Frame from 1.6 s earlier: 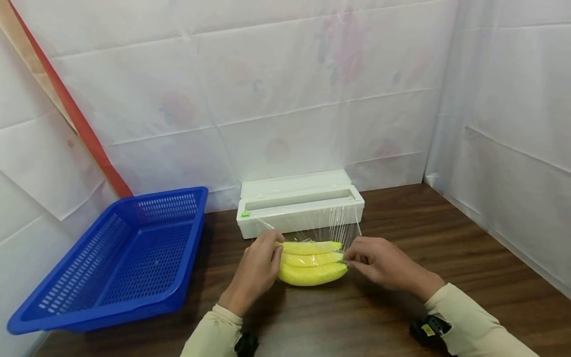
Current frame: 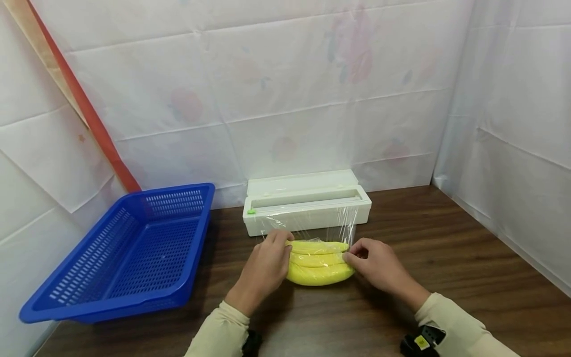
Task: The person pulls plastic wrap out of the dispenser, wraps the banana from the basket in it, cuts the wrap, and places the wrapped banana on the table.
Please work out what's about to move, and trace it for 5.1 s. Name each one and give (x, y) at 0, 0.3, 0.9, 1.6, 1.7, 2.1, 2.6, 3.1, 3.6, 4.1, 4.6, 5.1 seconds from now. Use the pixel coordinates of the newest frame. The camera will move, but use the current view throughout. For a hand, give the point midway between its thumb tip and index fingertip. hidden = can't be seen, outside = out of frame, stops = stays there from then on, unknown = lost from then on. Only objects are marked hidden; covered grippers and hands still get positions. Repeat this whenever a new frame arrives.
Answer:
clear plastic wrap sheet: (316, 235) (315, 235) (314, 237) (315, 238) (315, 238) (315, 237) (314, 237) (317, 238) (316, 237) (314, 239) (303, 242) (303, 242)
left hand: (284, 245) (285, 245) (288, 245) (283, 245) (280, 244) (272, 241) (273, 240) (275, 235) (282, 237) (278, 237) (252, 221) (239, 214)
right hand: (340, 255) (337, 256) (338, 257) (330, 268) (330, 267) (331, 266) (332, 267) (334, 265) (334, 267) (337, 257) (331, 244) (297, 230)

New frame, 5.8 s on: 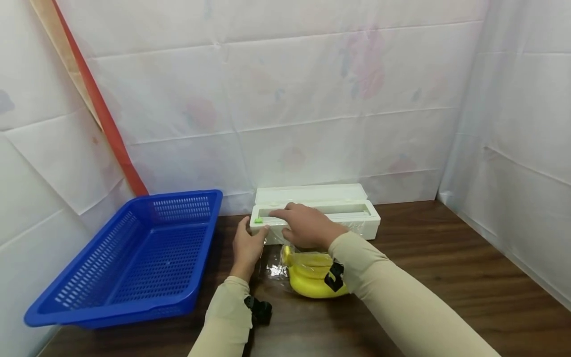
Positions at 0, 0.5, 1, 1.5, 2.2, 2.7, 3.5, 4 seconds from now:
right hand: (268, 223) (258, 223) (253, 225) (256, 225) (263, 225) (265, 225) (284, 224) (293, 221)

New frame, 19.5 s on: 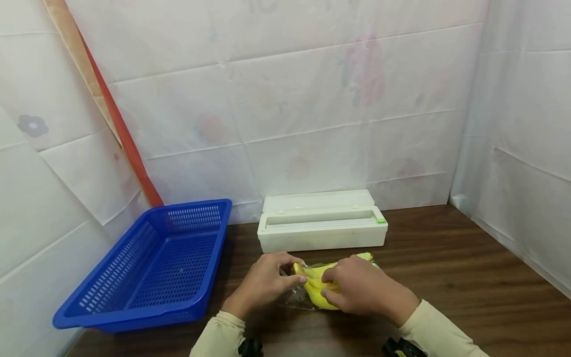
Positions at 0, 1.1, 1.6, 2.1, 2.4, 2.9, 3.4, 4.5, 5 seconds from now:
yellow banana bunch: (325, 287) (338, 283) (337, 283) (333, 284) stops
clear plastic wrap sheet: (315, 284) (330, 280) (328, 280) (324, 279) stops
left hand: (299, 274) (298, 267) (283, 269) (283, 259) (286, 257) (290, 265) stops
right hand: (317, 292) (349, 253) (346, 258) stops

